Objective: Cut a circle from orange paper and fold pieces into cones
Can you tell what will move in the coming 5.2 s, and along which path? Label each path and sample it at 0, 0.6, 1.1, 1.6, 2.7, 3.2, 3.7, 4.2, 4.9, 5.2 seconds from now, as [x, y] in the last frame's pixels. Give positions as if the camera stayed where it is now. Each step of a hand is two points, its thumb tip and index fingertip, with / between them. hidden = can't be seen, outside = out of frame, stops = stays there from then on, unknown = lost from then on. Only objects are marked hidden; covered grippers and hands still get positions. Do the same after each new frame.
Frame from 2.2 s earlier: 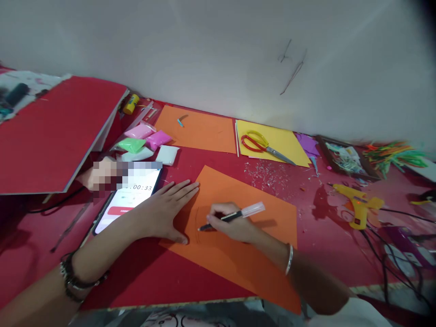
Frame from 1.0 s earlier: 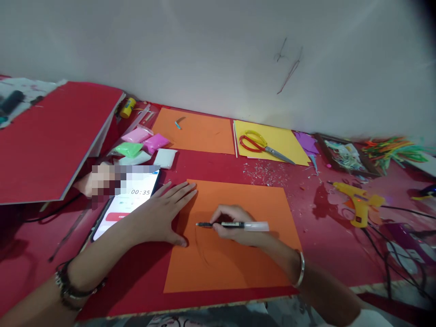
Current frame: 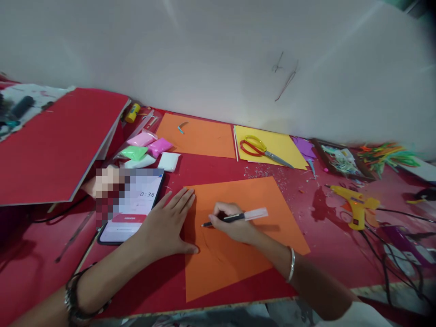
orange paper sheet with drawn circle: [240, 230] [240, 230] [240, 230] [240, 230] [246, 228] [246, 226] [244, 223] [244, 223] [244, 223] [240, 218]
black pen with clear cap: [235, 218] [244, 218] [245, 196] [263, 190] [277, 220] [262, 201] [242, 202] [258, 182] [264, 180] [283, 208]
left hand: [202, 249]/[194, 197] [200, 247]/[193, 199] [199, 250]/[193, 200] [142, 198]/[151, 174] [206, 249]/[213, 221] [210, 248]/[211, 206] unknown
right hand: [210, 216]/[218, 221] [220, 207]/[225, 213] [225, 188]/[230, 194] [243, 179]/[246, 186] [268, 216]/[268, 212] [244, 199]/[238, 199] [225, 206]/[226, 207] [240, 179]/[241, 180] [248, 175]/[248, 176] [272, 197]/[266, 189]

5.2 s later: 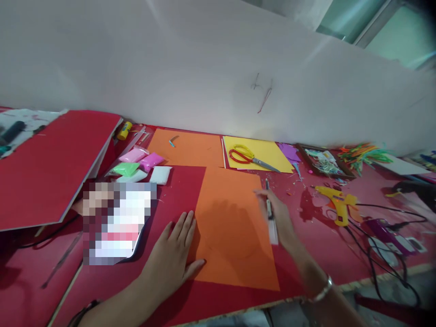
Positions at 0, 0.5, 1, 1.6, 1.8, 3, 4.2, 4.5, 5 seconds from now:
orange paper sheet with drawn circle: [232, 224] [225, 216] [225, 221] [224, 229] [224, 230] [226, 235] stops
black pen with clear cap: [270, 211] [244, 239] [255, 246] [245, 265] [256, 265] [218, 221] [225, 218] [229, 208] [215, 222]
left hand: [204, 258]/[196, 223] [215, 273]/[198, 238] [198, 242]/[194, 207] [194, 239]/[195, 215] [188, 232]/[188, 203] [180, 258]/[192, 206] [181, 258]/[189, 202] stops
right hand: [259, 201]/[253, 194] [236, 235]/[238, 223] [243, 241]/[240, 229] [233, 273]/[233, 248] [247, 285]/[241, 251] [203, 227]/[202, 229] [206, 215]/[208, 217] [210, 203]/[213, 209] [196, 228]/[202, 232]

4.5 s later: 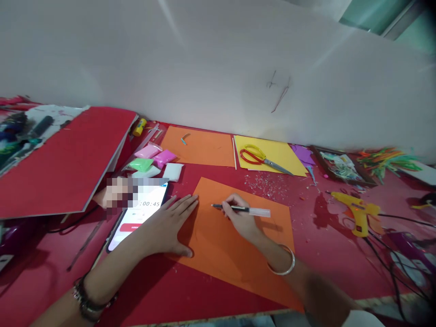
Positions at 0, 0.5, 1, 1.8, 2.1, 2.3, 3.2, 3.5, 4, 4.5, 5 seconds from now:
orange paper sheet with drawn circle: [237, 236] [237, 236] [237, 236] [237, 236] [237, 236] [237, 236] [238, 236] [239, 235] [246, 240] [249, 227] [250, 233]
black pen with clear cap: [240, 209] [226, 222] [240, 196] [230, 209] [227, 214] [227, 224] [316, 234] [298, 228] [289, 199] [285, 182] [282, 190]
right hand: [222, 202]/[224, 209] [208, 227]/[213, 231] [224, 191]/[226, 197] [212, 205]/[214, 211] [210, 210]/[213, 217] [208, 225]/[213, 230] [292, 213]/[287, 213] [287, 223]/[290, 218] [284, 200]/[286, 194] [279, 171]/[277, 165] [272, 180]/[266, 180]

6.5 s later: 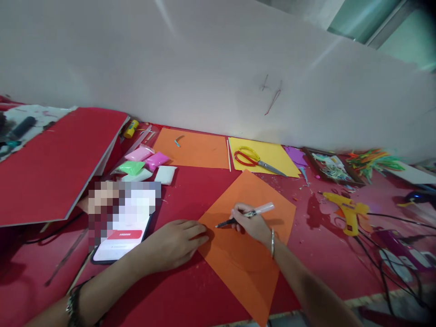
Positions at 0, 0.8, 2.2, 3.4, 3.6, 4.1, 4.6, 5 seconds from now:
black pen with clear cap: [245, 216] [255, 212] [274, 233] [248, 196] [248, 197] [241, 207] [245, 203] [242, 223]
left hand: [198, 245]/[212, 239] [198, 247]/[213, 240] [213, 299]/[231, 272] [207, 268]/[210, 219] [207, 270]/[210, 220] unknown
right hand: [232, 211]/[234, 221] [243, 202]/[242, 210] [263, 229]/[261, 216] [236, 188]/[234, 195] [236, 187]/[235, 195] [227, 202]/[226, 209] [232, 194]/[231, 201] [225, 219]/[225, 226]

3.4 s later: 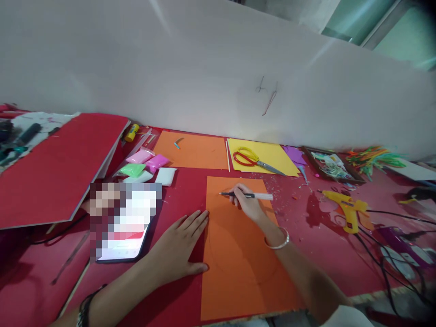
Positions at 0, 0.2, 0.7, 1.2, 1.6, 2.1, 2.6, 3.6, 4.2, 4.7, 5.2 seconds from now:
orange paper sheet with drawn circle: [243, 238] [243, 238] [243, 238] [243, 238] [243, 238] [243, 238] [243, 238] [243, 238] [238, 231] [231, 225] [222, 228]
black pen with clear cap: [246, 195] [246, 196] [239, 206] [243, 202] [240, 221] [240, 220] [240, 229] [323, 204] [296, 213] [299, 261] [303, 259]
right hand: [234, 188]/[233, 195] [234, 187]/[233, 195] [225, 201]/[224, 208] [230, 194]/[230, 201] [224, 218]/[224, 225] [224, 214]/[224, 222] [223, 230]/[225, 239] [300, 186]/[287, 184] [277, 202]/[267, 193] [260, 231]/[264, 235] [263, 236]/[270, 241]

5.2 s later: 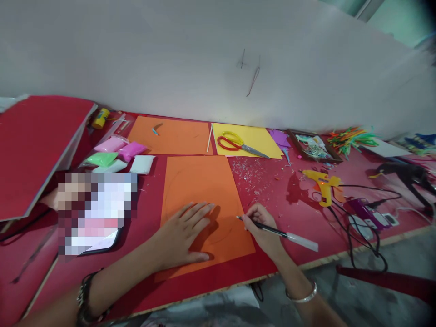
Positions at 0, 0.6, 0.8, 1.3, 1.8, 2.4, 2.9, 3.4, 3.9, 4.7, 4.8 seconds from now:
orange paper sheet with drawn circle: [202, 212] [200, 212] [200, 212] [200, 212] [195, 212] stops
black pen with clear cap: [277, 233] [271, 227] [271, 226] [263, 187] [262, 211] [263, 205] [260, 191] [249, 172] [250, 174] [245, 169] [245, 168]
right hand: [242, 215]/[248, 220] [240, 220]/[249, 229] [241, 217]/[249, 226] [241, 184]/[248, 190] [232, 203]/[238, 208] [236, 204]/[245, 211] [236, 191]/[243, 196] [230, 169]/[236, 175] [228, 170]/[234, 176] [227, 175]/[234, 178] [227, 176]/[234, 179]

